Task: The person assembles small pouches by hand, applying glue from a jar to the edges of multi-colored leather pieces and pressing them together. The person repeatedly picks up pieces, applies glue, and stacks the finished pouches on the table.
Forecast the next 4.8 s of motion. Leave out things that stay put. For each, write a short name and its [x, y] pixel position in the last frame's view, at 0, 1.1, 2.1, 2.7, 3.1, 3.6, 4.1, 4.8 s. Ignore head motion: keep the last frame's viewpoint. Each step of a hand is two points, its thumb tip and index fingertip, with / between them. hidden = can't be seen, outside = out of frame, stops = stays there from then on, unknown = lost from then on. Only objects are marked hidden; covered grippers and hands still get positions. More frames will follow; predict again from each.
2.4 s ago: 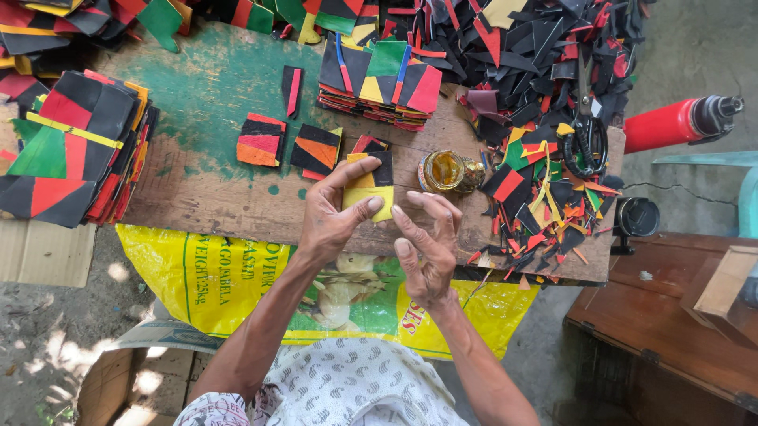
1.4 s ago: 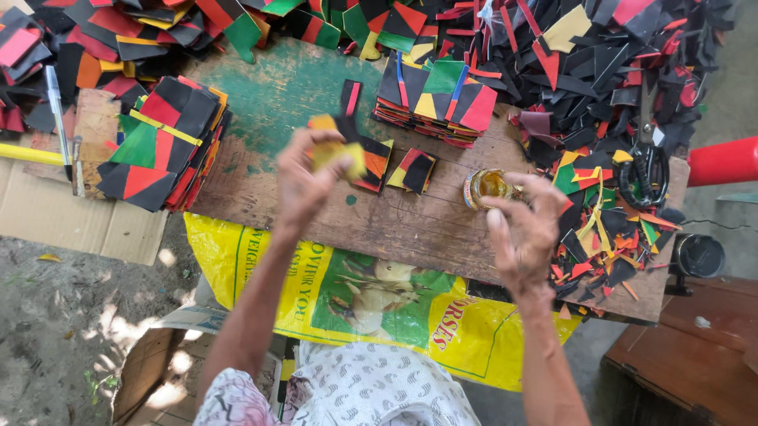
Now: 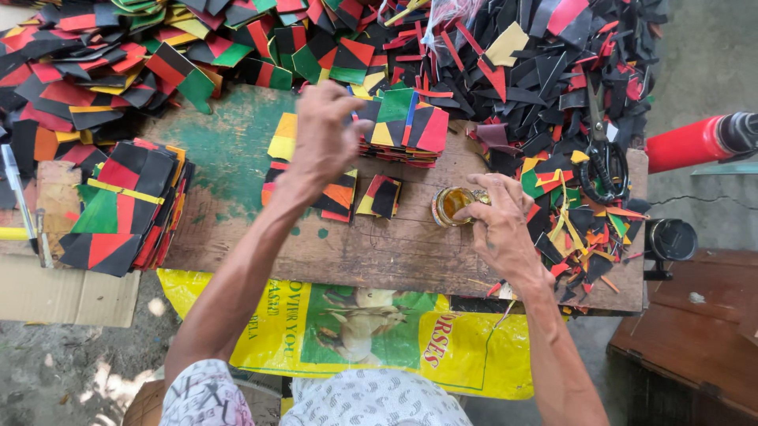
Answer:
thin blue and red leather strip: [410, 118] [402, 101] [388, 190] [386, 208] [408, 240] [403, 239] [404, 235] [403, 232]
left hand: [366, 127]/[360, 110] [399, 120]/[388, 120] [381, 203]/[376, 189] [378, 222]/[377, 208] [394, 238]/[402, 232] [396, 245]/[397, 221] [402, 251]/[404, 213] [401, 253]/[402, 208]
right hand: [481, 227]/[459, 219] [475, 221]/[451, 200] [478, 225]/[456, 216] [476, 217]/[462, 207] [421, 210]/[437, 168] [427, 232]/[440, 199] [411, 249]/[414, 222] [411, 258]/[410, 232]

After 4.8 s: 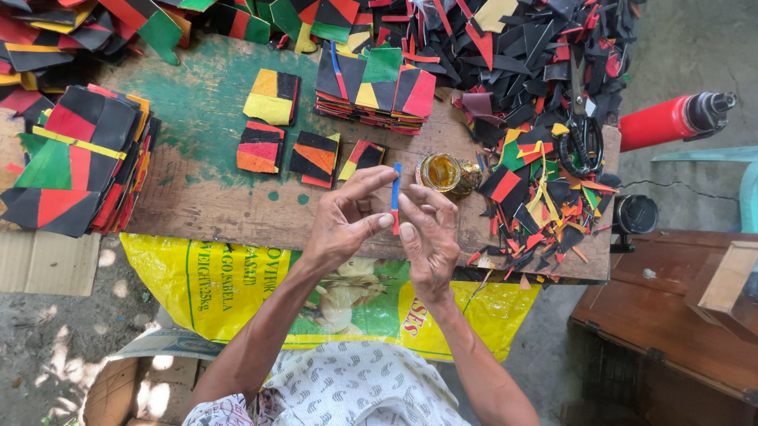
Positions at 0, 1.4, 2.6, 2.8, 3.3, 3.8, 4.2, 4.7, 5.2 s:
thin blue and red leather strip: [396, 200] [397, 196] [394, 184] [392, 200] [377, 213] [374, 222] [387, 220] stops
left hand: [391, 222]/[393, 175] [393, 217]/[393, 170] [384, 189]/[358, 155] [383, 202]/[379, 159] [375, 216]/[381, 185] [368, 220]/[370, 205] [380, 223]/[385, 199] [383, 224]/[385, 199] [384, 221]/[385, 190]
right hand: [403, 226]/[402, 200] [409, 230]/[404, 191] [414, 209]/[455, 170] [424, 215]/[460, 151] [460, 200]/[445, 166] [468, 201]/[444, 178] [470, 207]/[448, 189] [450, 204]/[445, 189] [455, 223]/[447, 191]

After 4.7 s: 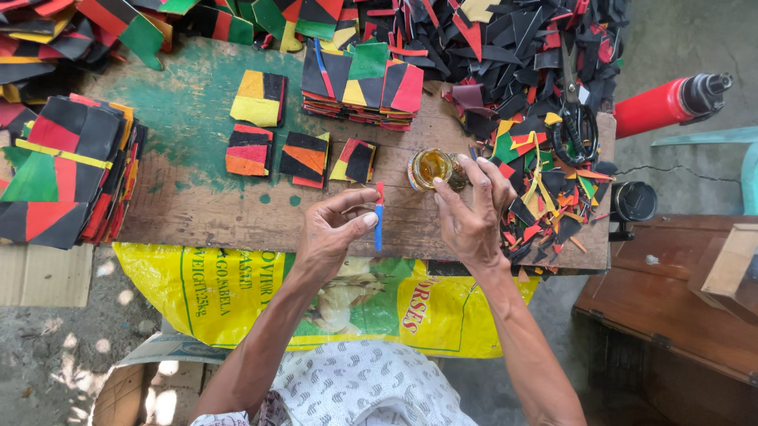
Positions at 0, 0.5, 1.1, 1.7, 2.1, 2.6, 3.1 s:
thin blue and red leather strip: [379, 218] [379, 213] [391, 218] [392, 218] [387, 207] [387, 206] [379, 202]
left hand: [374, 221]/[375, 195] [374, 218]/[375, 187] [386, 222]/[388, 191] [387, 226]/[390, 190] [383, 216]/[381, 180] [384, 217]/[382, 181] [375, 213]/[371, 177]
right hand: [442, 197]/[435, 183] [448, 217]/[438, 184] [401, 232]/[400, 185] [402, 231]/[399, 188] [407, 238]/[391, 212] [409, 230]/[403, 194] [400, 238]/[385, 212]

